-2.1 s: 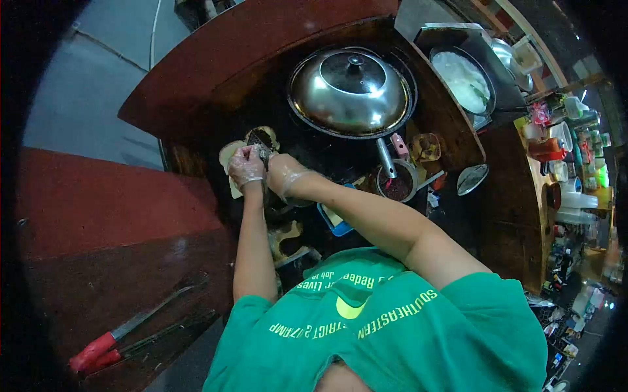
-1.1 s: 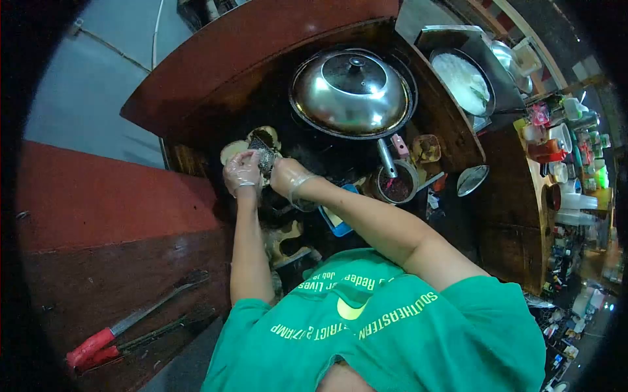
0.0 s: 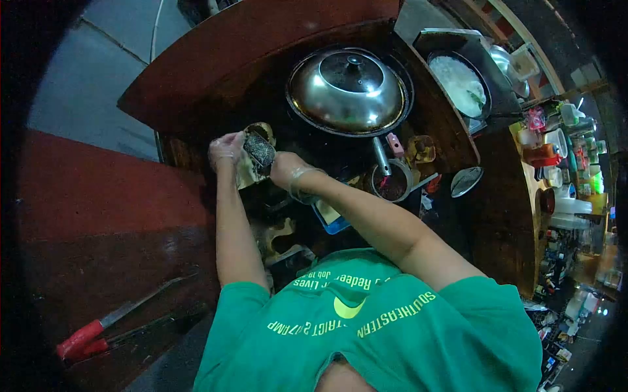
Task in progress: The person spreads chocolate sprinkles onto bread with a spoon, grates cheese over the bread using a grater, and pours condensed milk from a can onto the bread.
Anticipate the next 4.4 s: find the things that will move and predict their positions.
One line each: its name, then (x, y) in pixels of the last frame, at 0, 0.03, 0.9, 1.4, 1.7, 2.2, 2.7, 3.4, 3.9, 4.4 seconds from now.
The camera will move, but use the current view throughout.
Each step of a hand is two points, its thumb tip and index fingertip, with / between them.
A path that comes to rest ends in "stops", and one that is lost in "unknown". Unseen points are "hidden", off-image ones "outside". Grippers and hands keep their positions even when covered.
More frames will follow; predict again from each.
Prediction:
pale yellow cheese block: (328, 212) (328, 212) (328, 212) (328, 212) (334, 215) (319, 216) (299, 219) (257, 168) hidden hidden
left hand: (243, 133)/(241, 134) (244, 134)/(241, 135) (250, 137)/(246, 140) (245, 158)/(238, 160) (325, 203)/(326, 203) (365, 207)/(368, 184) (295, 221)/(293, 194) (261, 170)/(248, 157) (266, 153)/(255, 145) (251, 147)/(247, 143)
right hand: (275, 169)/(277, 168) (275, 169)/(277, 168) (275, 169)/(277, 171) (276, 163)/(280, 158) (278, 163)/(281, 161) (268, 168)/(270, 166) (272, 170)/(272, 164) (268, 181)/(271, 180) (275, 174)/(275, 175) (275, 176)/(275, 177)

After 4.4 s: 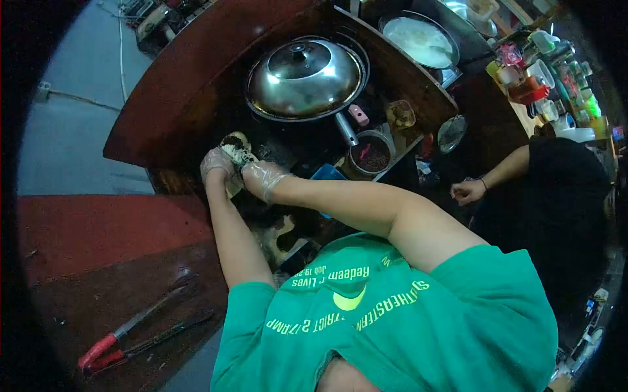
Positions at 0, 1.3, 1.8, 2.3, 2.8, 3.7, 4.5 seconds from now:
small metal hand grater: (237, 156) (235, 158) (233, 154) (237, 156) (240, 163) (239, 168) (222, 151)
pale yellow cheese block: hidden (220, 163) (219, 149) (220, 149) (223, 160) (207, 171) (200, 168)
left hand: (229, 157)/(225, 155) (222, 166)/(218, 161) (221, 155)/(217, 151) (223, 155)/(219, 150) (225, 165)/(222, 158) (214, 176)/(205, 171) (211, 172)/(214, 153)
right hand: (251, 177)/(252, 179) (249, 177)/(251, 177) (244, 174)/(247, 174) (252, 175)/(253, 177) (263, 189)/(264, 189) (263, 191)/(268, 191) (245, 160)/(248, 160)

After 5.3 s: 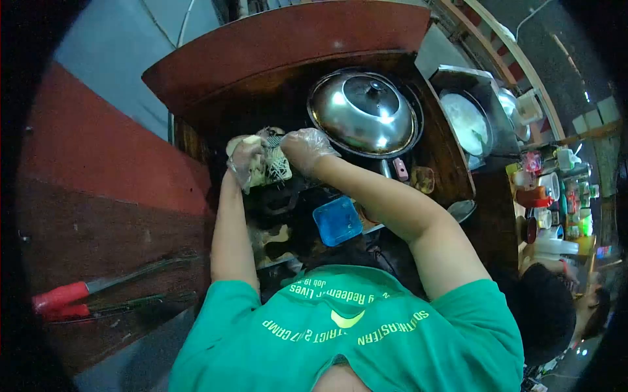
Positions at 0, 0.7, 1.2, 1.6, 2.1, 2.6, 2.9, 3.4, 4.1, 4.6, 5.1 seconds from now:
small metal hand grater: (273, 142) (276, 146) (276, 145) (277, 143) (323, 217) (342, 220) (348, 222) hidden hidden hidden hidden
pale yellow cheese block: (251, 141) (242, 138) (249, 146) (251, 151) (267, 191) (317, 212) (337, 220) hidden hidden hidden hidden
left hand: (260, 147)/(266, 142) (251, 140)/(257, 136) (259, 151)/(265, 144) (262, 154)/(266, 143) (285, 202)/(285, 187) (342, 216)/(336, 199) (343, 226)/(342, 208) (385, 234)/(387, 229) (425, 236)/(437, 235) (475, 232)/(485, 232) (489, 229)/(497, 229)
right hand: (293, 151)/(295, 149) (300, 149)/(304, 151) (300, 151)/(302, 152) (305, 151)/(306, 150) (361, 228)/(361, 227) (363, 238)/(360, 231) (380, 244)/(376, 237) (423, 248)/(423, 245) (466, 246)/(464, 245) (504, 226)/(501, 226) (511, 232)/(509, 231)

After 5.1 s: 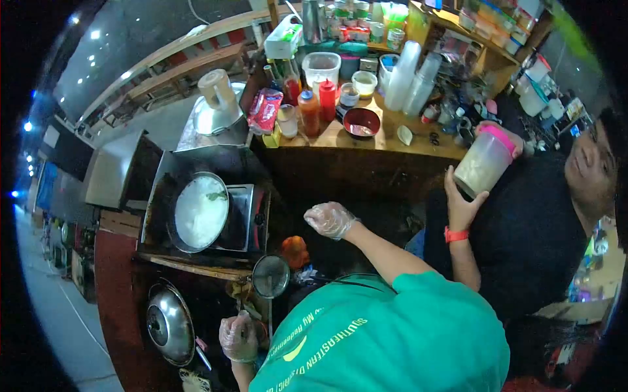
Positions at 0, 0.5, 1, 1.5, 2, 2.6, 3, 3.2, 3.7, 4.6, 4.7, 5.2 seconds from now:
condensed milk can: outside outside outside outside outside outside (199, 387) (186, 383) outside outside outside outside
left hand: (248, 320)/(246, 316) (241, 351)/(235, 345) (266, 379)/(268, 382) outside outside outside (210, 387)/(175, 373) (184, 385)/(178, 363) outside outside outside outside
right hand: (309, 218)/(310, 217) (276, 221)/(274, 218) (231, 267)/(226, 268) (223, 306)/(218, 305) (222, 322)/(219, 321) outside/(204, 391) (227, 383)/(192, 369) (204, 381)/(171, 365) (192, 294)/(187, 292) (188, 299)/(184, 297) (182, 311)/(177, 310) outside

